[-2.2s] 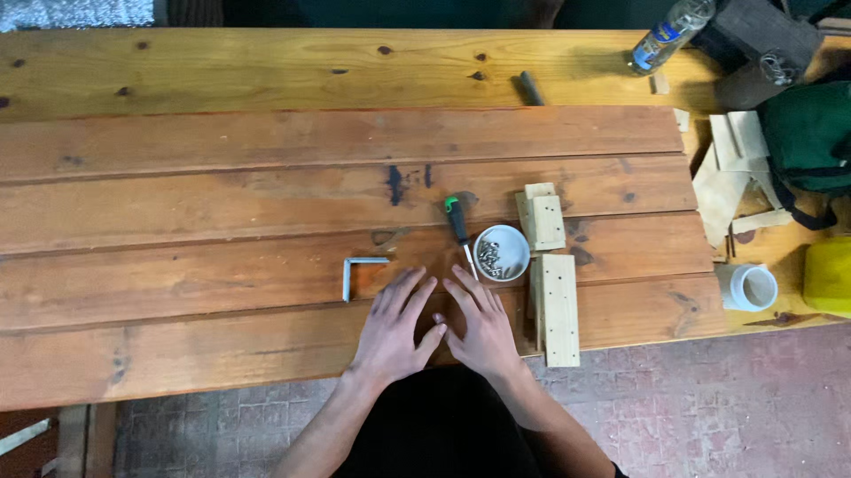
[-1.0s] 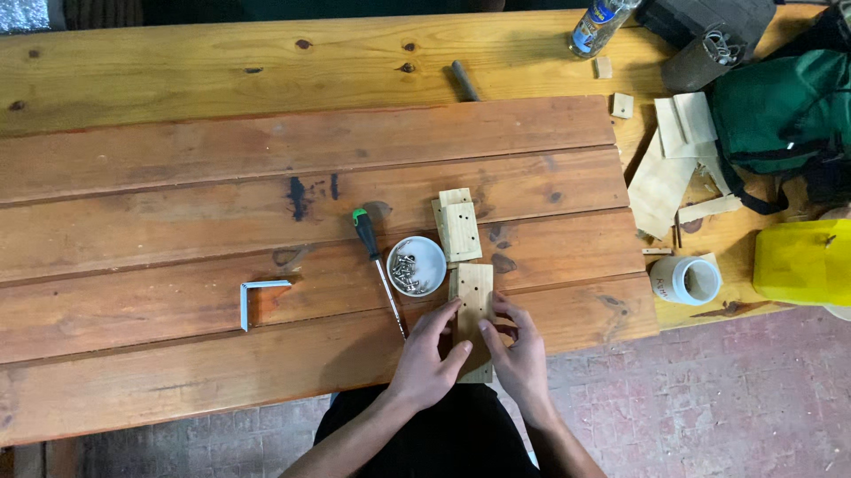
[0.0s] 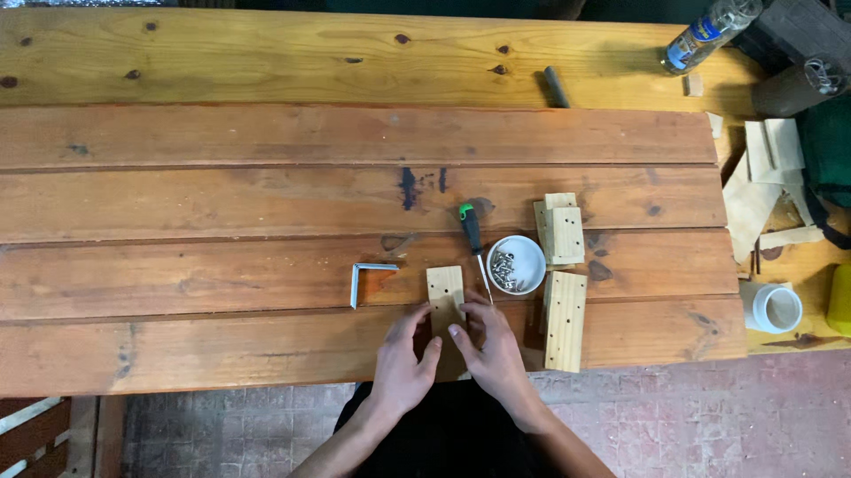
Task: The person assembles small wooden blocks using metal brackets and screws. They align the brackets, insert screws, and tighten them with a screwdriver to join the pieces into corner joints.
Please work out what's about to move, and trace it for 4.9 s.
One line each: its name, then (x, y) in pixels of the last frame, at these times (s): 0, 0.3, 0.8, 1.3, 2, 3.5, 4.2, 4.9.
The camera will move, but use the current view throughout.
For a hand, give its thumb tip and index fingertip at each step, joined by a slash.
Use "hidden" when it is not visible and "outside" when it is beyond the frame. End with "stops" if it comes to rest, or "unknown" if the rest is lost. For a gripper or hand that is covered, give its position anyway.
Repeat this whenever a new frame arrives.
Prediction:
long drilled wooden block: (448, 323) (449, 325) (449, 325) (449, 325) (449, 325) (463, 324) (464, 327) (515, 331)
single metal L-bracket: hidden hidden hidden (395, 290) (447, 277) (451, 290) (455, 293) (503, 296)
left hand: (437, 339)/(431, 308) (375, 308)/(361, 306) (354, 299)/(343, 300) (379, 277)/(379, 277) (434, 313)/(423, 296) (453, 318)/(448, 287) (452, 317)/(449, 290) (505, 301)/(499, 289)
right hand: (453, 329)/(459, 308) (421, 296)/(423, 291) (392, 270)/(395, 264) (396, 280)/(391, 264) (443, 275)/(442, 269) (462, 282)/(455, 256) (462, 286)/(459, 262) (533, 286)/(531, 259)

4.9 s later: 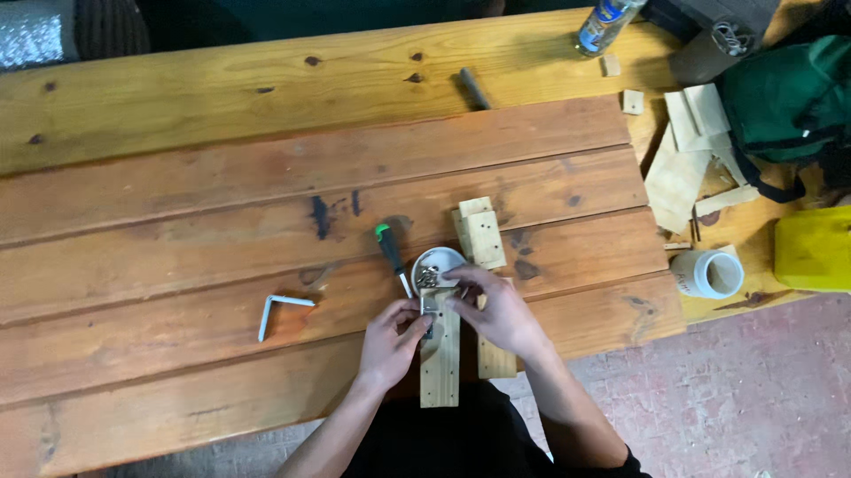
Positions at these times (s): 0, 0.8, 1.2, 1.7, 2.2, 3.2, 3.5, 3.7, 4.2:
long drilled wooden block: (440, 348) (429, 365) (403, 396) (388, 397) (386, 389) (379, 365) (375, 357) (371, 354) (368, 342)
short drilled wooden block: (485, 239) (474, 245) (389, 307) (347, 327) (339, 322) (340, 302) (327, 309) (329, 311) (291, 352)
single metal L-bracket: (428, 313) (409, 320) (388, 329) (367, 333) (366, 327) (366, 331) (360, 324) (356, 323) (352, 313)
left hand: (429, 318)/(424, 306) (411, 323)/(397, 299) (391, 348)/(366, 306) (372, 351)/(365, 320) (371, 347)/(371, 318) (366, 336)/(362, 312) (363, 327)/(361, 309) (360, 326)/(357, 306) (353, 310)/(349, 297)
right hand: (446, 302)/(441, 274) (475, 260)/(493, 241) (393, 293)/(392, 268) (365, 305)/(360, 293) (363, 305)/(358, 286) (384, 283)/(377, 263) (382, 285)/(376, 270) (393, 279)/(385, 265) (376, 291)/(370, 272)

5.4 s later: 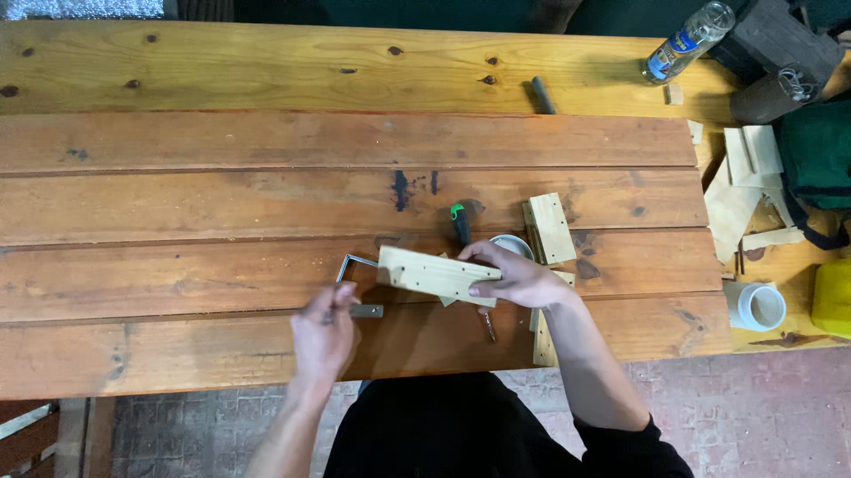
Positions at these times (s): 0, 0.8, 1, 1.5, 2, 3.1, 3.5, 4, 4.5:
long drilled wooden block: (439, 276) (450, 314) (447, 319) (441, 336) (433, 346) (424, 332) (422, 340) stops
single metal L-bracket: (359, 311) (398, 310) (413, 304) (421, 300) (426, 304) (428, 297) (430, 306) stops
left hand: (349, 288)/(357, 291) (412, 295)/(410, 288) (414, 294)/(417, 286) (422, 286)/(415, 276) (423, 292)/(414, 279) (419, 287)/(416, 274) (426, 289)/(418, 274) (412, 287)/(420, 285) (418, 292)/(421, 283)
right hand: (473, 283)/(465, 253) (454, 273)/(451, 255) (446, 279)/(443, 261) (438, 286)/(434, 271) (438, 287)/(435, 256) (441, 293)/(435, 277) (425, 289)/(417, 282) (431, 284)/(424, 281) (436, 284)/(425, 283)

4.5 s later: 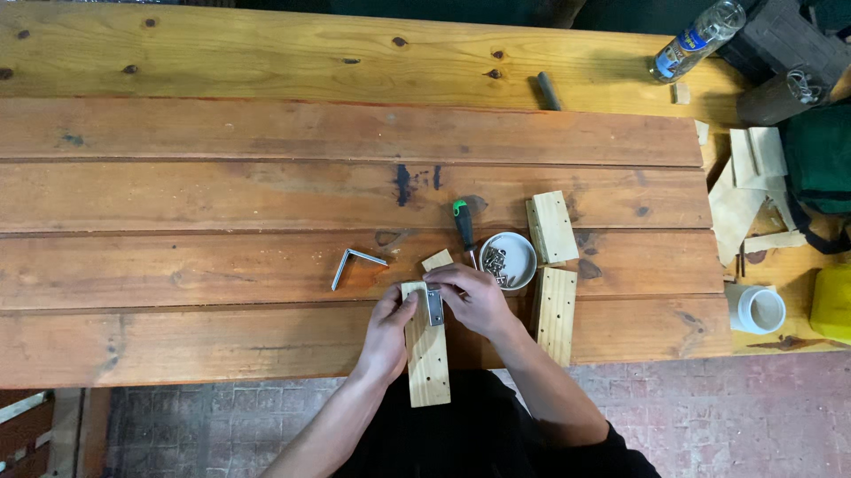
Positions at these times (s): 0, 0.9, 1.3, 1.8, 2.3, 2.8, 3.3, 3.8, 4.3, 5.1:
long drilled wooden block: (425, 344) (425, 341) (406, 344) (412, 362) (426, 375) (425, 372) (429, 374) (428, 373) (429, 372) (425, 329)
short drilled wooden block: (439, 262) (439, 262) (439, 262) (442, 276) (430, 289) (431, 290) (430, 289) (429, 289) (427, 289) (444, 236)
single metal L-bracket: (435, 304) (436, 302) (411, 298) (428, 312) (439, 315) (438, 314) (441, 315) (440, 313) (438, 313) (438, 288)
left hand: (419, 289)/(422, 280) (436, 303)/(418, 281) (412, 299)/(395, 278) (428, 320)/(417, 290) (441, 327)/(423, 297) (440, 324)/(421, 295) (443, 327)/(425, 296) (442, 329)/(424, 303) (440, 328)/(422, 300) (436, 291)/(416, 260)
right hand: (438, 282)/(427, 281) (439, 281)/(429, 278) (447, 303)/(462, 271) (452, 274)/(451, 246) (427, 275)/(426, 257) (430, 280)/(417, 273) (435, 273)/(427, 270) (424, 261)/(419, 273) (429, 263)/(425, 282) (461, 232)/(457, 218)

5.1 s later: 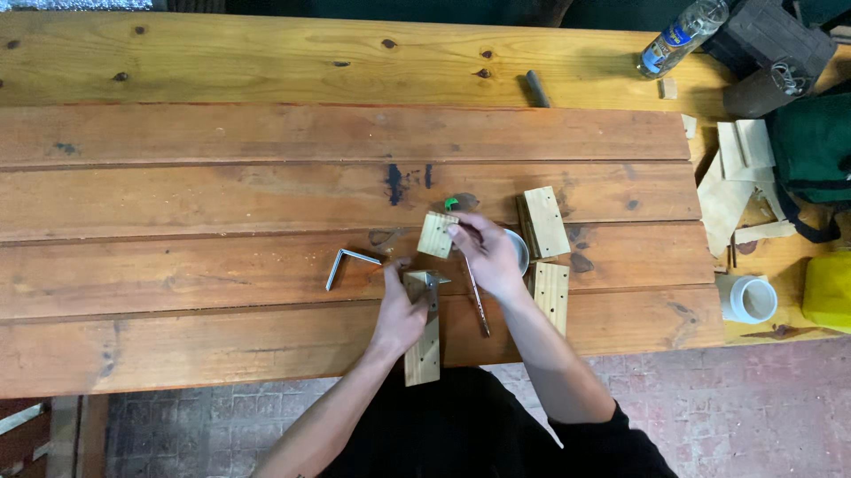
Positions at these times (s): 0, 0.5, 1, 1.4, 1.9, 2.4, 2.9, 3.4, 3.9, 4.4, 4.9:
long drilled wooden block: (422, 328) (420, 327) (426, 331) (422, 327) (435, 303) (443, 297) stops
short drilled wooden block: (437, 235) (432, 219) stops
single metal L-bracket: (433, 287) (438, 283) (440, 283) (434, 284) (442, 261) (453, 254) stops
green and black screwdriver: (464, 248) (464, 248) (464, 248) (464, 248) (464, 248) (464, 248) (464, 248) (464, 248) (464, 248) (464, 248) (532, 263)
left hand: (431, 290)/(411, 260) (437, 291)/(421, 262) (438, 300)/(419, 266) (433, 300)/(414, 276) (445, 339)/(433, 301) (442, 297)/(451, 273) (453, 278)/(455, 266) (444, 283)/(449, 279) (448, 286)/(453, 271) (460, 278)/(456, 272) (458, 278)/(455, 274)
right hand: (454, 230)/(450, 216) (445, 229)/(433, 216) (467, 304)/(460, 283) (448, 315)/(445, 288) (441, 304)/(438, 279) (476, 284)/(473, 276) (489, 259)/(494, 257) (461, 277)/(459, 277) (459, 280)/(454, 280) (475, 304)/(481, 293) (480, 290)/(489, 279)

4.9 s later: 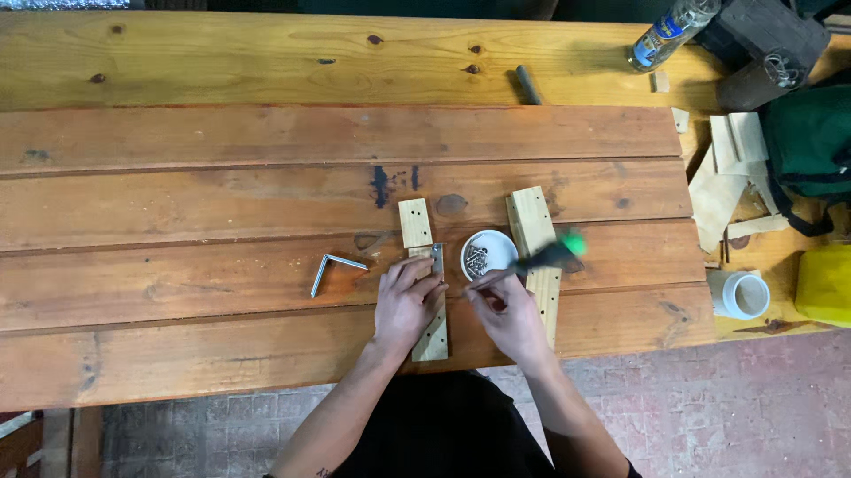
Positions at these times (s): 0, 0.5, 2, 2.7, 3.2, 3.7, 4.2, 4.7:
green and black screwdriver: (519, 268) (506, 298) (491, 287) (486, 290) (479, 279) (468, 288) (478, 300) (478, 283)
right hand: (466, 296)/(475, 285) (466, 288)/(465, 283) (462, 286)/(461, 280) (458, 288)/(463, 285) (443, 276)/(452, 280) (453, 288)/(455, 287) (451, 291)/(453, 295) (447, 284)/(455, 291)

